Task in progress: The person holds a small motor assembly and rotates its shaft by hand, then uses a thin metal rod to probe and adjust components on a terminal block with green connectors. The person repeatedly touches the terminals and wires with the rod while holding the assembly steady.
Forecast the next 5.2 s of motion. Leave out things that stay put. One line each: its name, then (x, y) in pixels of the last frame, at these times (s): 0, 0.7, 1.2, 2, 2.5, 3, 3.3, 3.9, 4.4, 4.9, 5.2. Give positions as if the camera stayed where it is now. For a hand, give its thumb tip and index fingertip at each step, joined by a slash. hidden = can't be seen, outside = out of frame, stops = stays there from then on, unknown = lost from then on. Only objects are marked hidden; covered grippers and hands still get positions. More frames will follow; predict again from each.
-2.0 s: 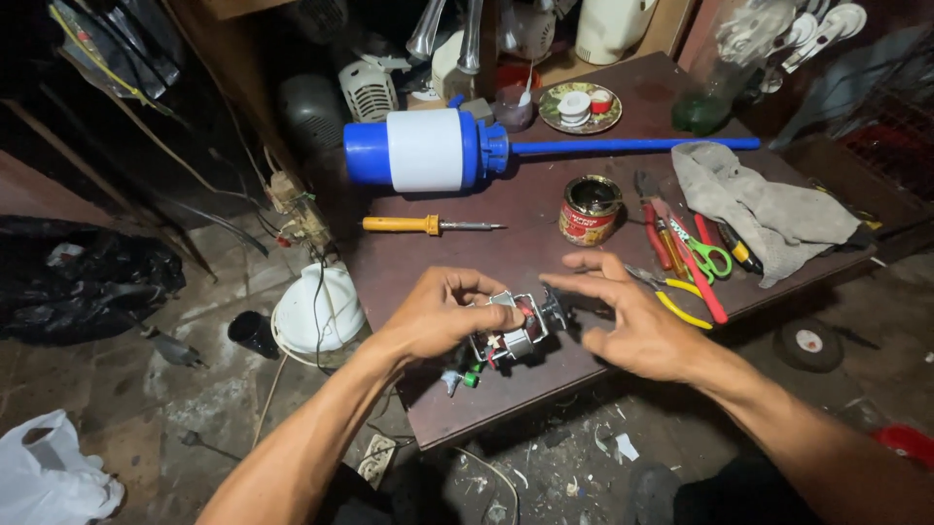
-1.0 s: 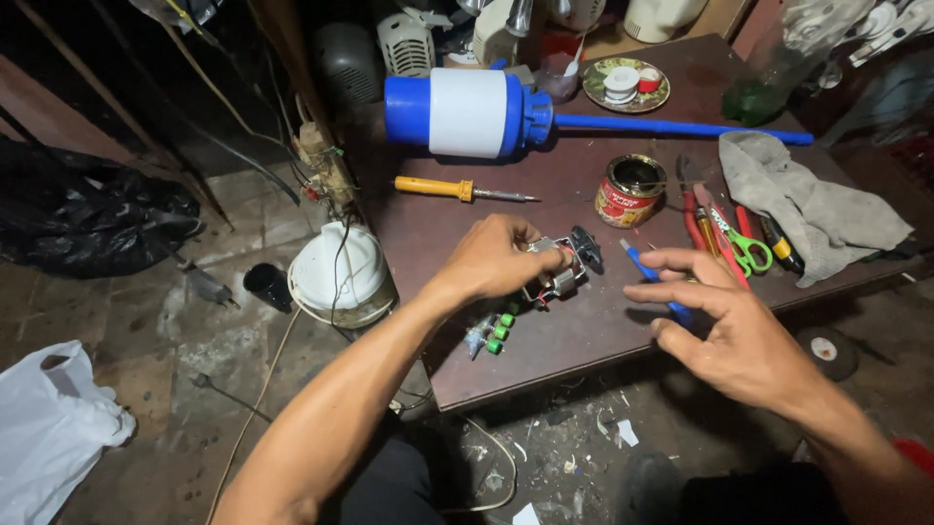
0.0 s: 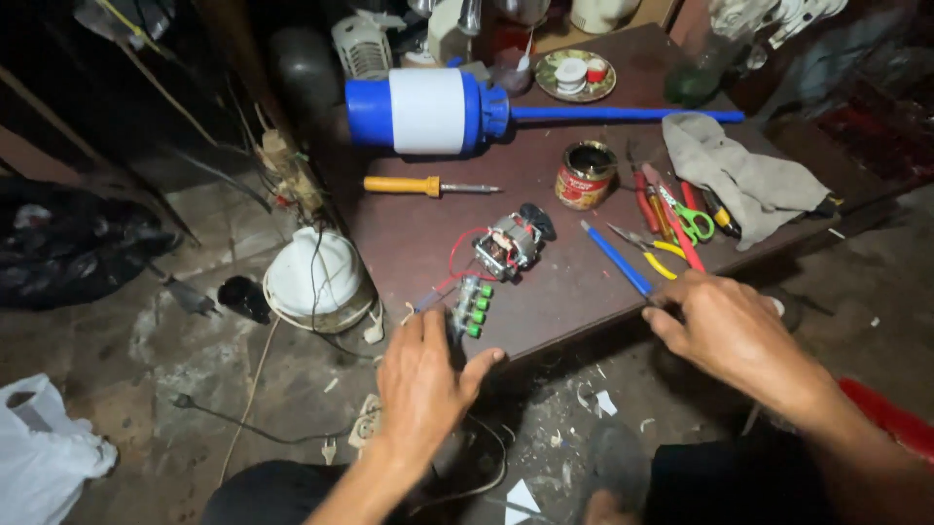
switch block with four green buttons: (471, 308) (470, 317) (478, 299) (501, 280) (508, 284) (505, 283) (503, 282) (507, 286) (508, 289) (503, 290) (502, 293)
thin brown rod: hidden (623, 167) (610, 166) (615, 162) (622, 159) (624, 166) (625, 169) (626, 165) (628, 170) (661, 161) (629, 265)
left hand: (501, 352)/(441, 321) (457, 338)/(426, 320) (470, 323)/(434, 302) (492, 311)/(447, 286) (495, 314)/(454, 290) (491, 311)/(457, 289) (490, 309)/(457, 288) (494, 315)/(459, 293) (499, 320)/(459, 295) (495, 320)/(459, 294) (504, 322)/(462, 295)
right hand: (650, 316)/(655, 303) (636, 193)/(658, 172) (630, 164)/(635, 154) (656, 154)/(656, 148) (671, 155)/(668, 149) (667, 162)/(667, 154) (660, 168)/(660, 164) (667, 166)/(667, 156) (662, 169)/(663, 163) (737, 157)/(724, 151) (735, 248)/(717, 214)

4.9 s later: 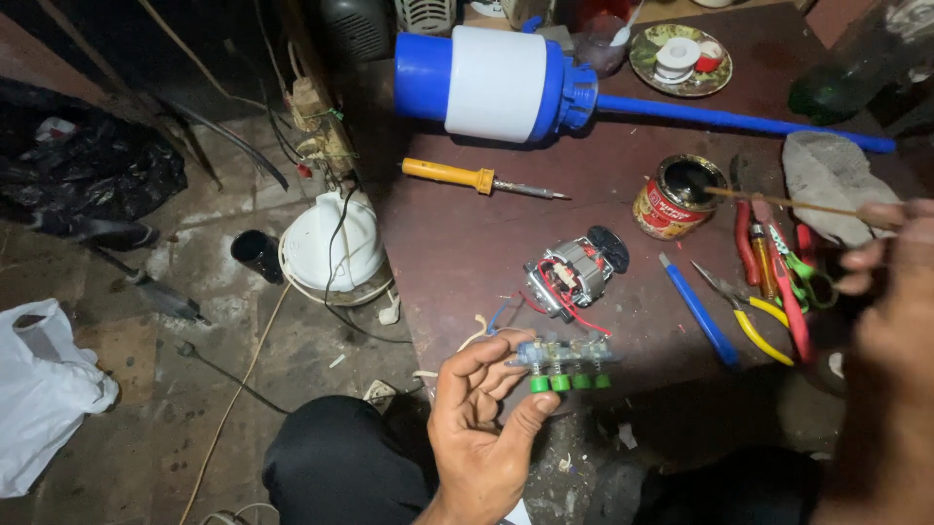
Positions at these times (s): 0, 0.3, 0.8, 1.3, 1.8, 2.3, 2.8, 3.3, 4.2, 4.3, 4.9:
switch block with four green buttons: (565, 363) (562, 364) (561, 365) (568, 364) (570, 366) (570, 366) (546, 340) (545, 337) (552, 336) (556, 336) (558, 345)
thin brown rod: (795, 204) (730, 344) (661, 367) (646, 360) (652, 363) (681, 364) (798, 245) (793, 206) (777, 188) (780, 189) (777, 201)
left hand: (546, 394)/(504, 349) (555, 396)/(507, 350) (555, 396)/(507, 351) (556, 395)/(507, 349) (556, 395)/(507, 348) (554, 396)/(508, 352) (528, 368)/(483, 331) (524, 360)/(483, 328) (533, 363)/(488, 326) stops
right hand: (924, 227)/(894, 210) (911, 371)/(887, 310) (790, 365)/(787, 344) (754, 356)/(748, 344) (758, 358)/(741, 352) (779, 368)/(771, 365) outside (870, 220)/(861, 210) (827, 203)/(823, 187) (839, 207)/(834, 191) (876, 210)/(871, 205)

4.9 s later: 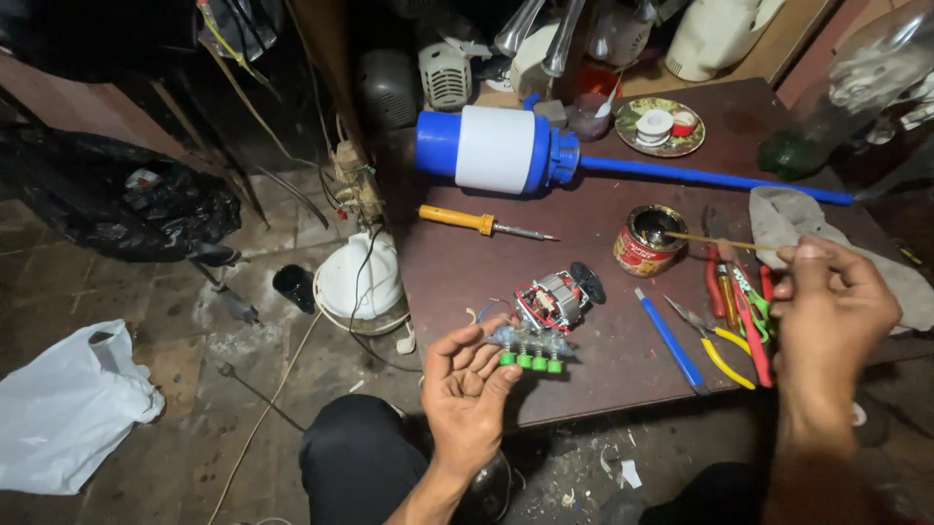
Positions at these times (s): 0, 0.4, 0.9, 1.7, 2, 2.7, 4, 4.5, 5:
thin brown rod: (725, 242) (720, 273) (601, 347) (593, 348) (594, 353) (605, 359) (693, 228) (701, 231) (706, 245)
left hand: (514, 366)/(479, 335) (520, 368)/(485, 334) (530, 378)/(490, 338) (532, 380)/(490, 340) (534, 382)/(494, 341) (537, 384)/(493, 341) (523, 383)/(484, 341) (521, 384)/(481, 342) (512, 377)/(479, 337)
right hand: (804, 250)/(799, 246) (800, 272)/(793, 269) (684, 337)/(677, 325) (666, 337)/(660, 329) (666, 343)/(656, 344) (667, 354)/(658, 353) (725, 234)/(718, 227) (744, 241)/(739, 230) (759, 249)/(757, 240)

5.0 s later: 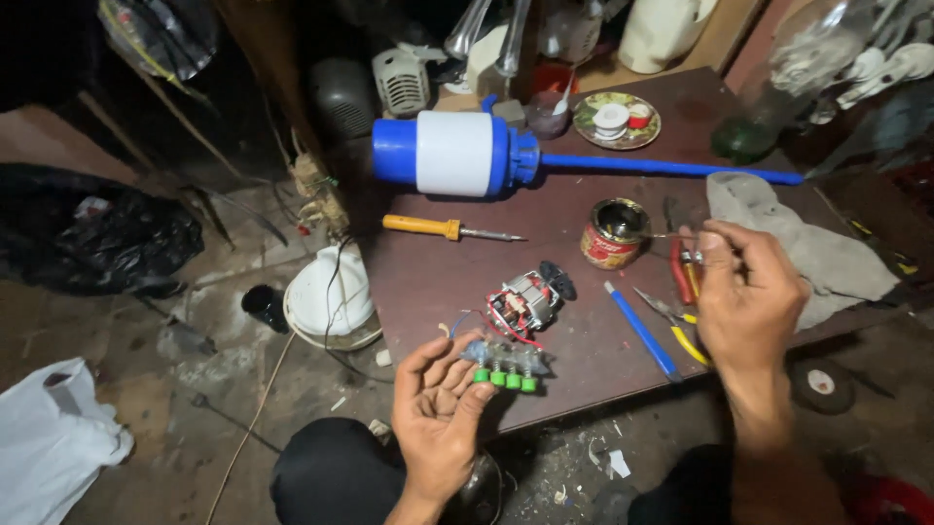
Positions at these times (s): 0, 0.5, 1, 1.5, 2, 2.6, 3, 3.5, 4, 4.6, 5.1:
thin brown rod: (665, 235) (639, 300) (582, 353) (578, 352) (574, 353) (575, 355) (578, 354) (595, 352) (687, 224) (654, 216) (660, 218)
right hand: (716, 236)/(713, 227) (744, 283)/(744, 280) (654, 337)/(645, 330) (644, 336)/(637, 331) (639, 338)/(631, 331) (632, 340)/(627, 337) (637, 339)/(631, 338) (666, 339)/(660, 337) (744, 232)/(736, 226) (680, 220)/(678, 208) (697, 220)/(691, 208)

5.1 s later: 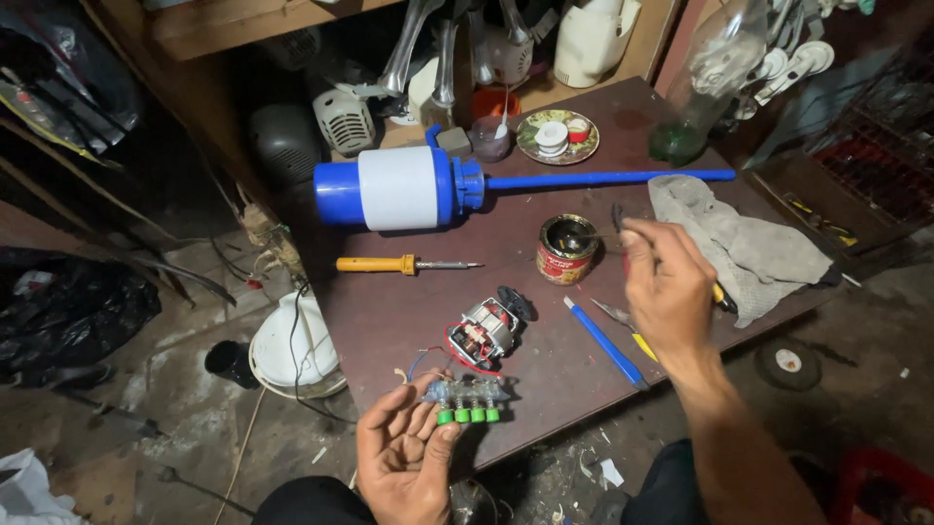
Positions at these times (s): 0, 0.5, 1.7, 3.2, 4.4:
thin brown rod: (598, 236) (635, 238) (537, 379) (529, 391) (533, 395)
right hand: (633, 235)/(625, 224) (710, 228)/(703, 226) (590, 354)/(586, 347) (590, 383)/(580, 370) (596, 388)/(586, 378)

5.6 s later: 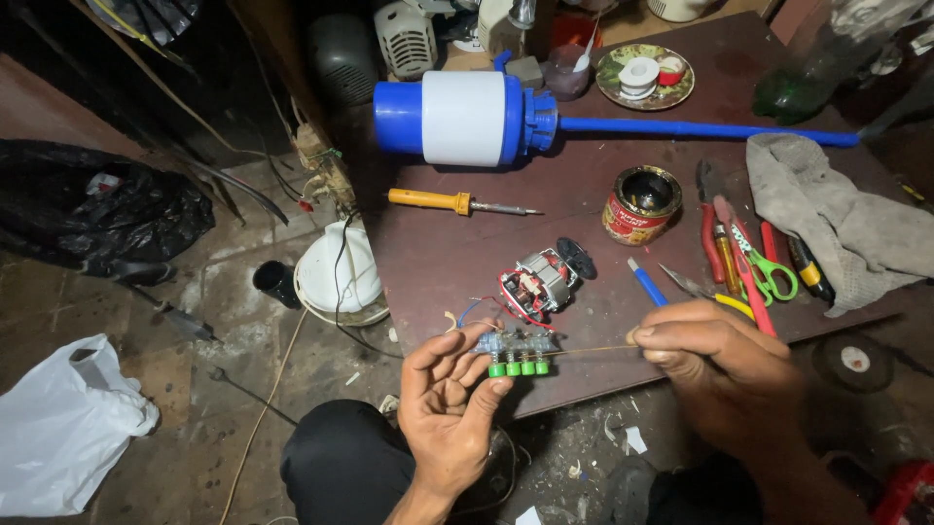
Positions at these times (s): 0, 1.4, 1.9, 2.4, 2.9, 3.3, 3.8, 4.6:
thin brown rod: (585, 350) (602, 352) (586, 350) (591, 352) (606, 355) (591, 357) (575, 362) (639, 337)
left hand: (503, 379)/(456, 343) (507, 382)/(459, 343) (510, 383)/(464, 344) (513, 387)/(469, 346) (515, 386)/(468, 345) (519, 388)/(471, 346) (524, 391)/(475, 348) (515, 386)/(471, 346)
right hand: (654, 347)/(643, 339) (679, 355)/(668, 342) (654, 345)/(648, 341) (654, 342)/(650, 337) (682, 353)/(675, 345) (669, 357)/(660, 346) (639, 354)/(630, 348) (743, 321)/(743, 322)

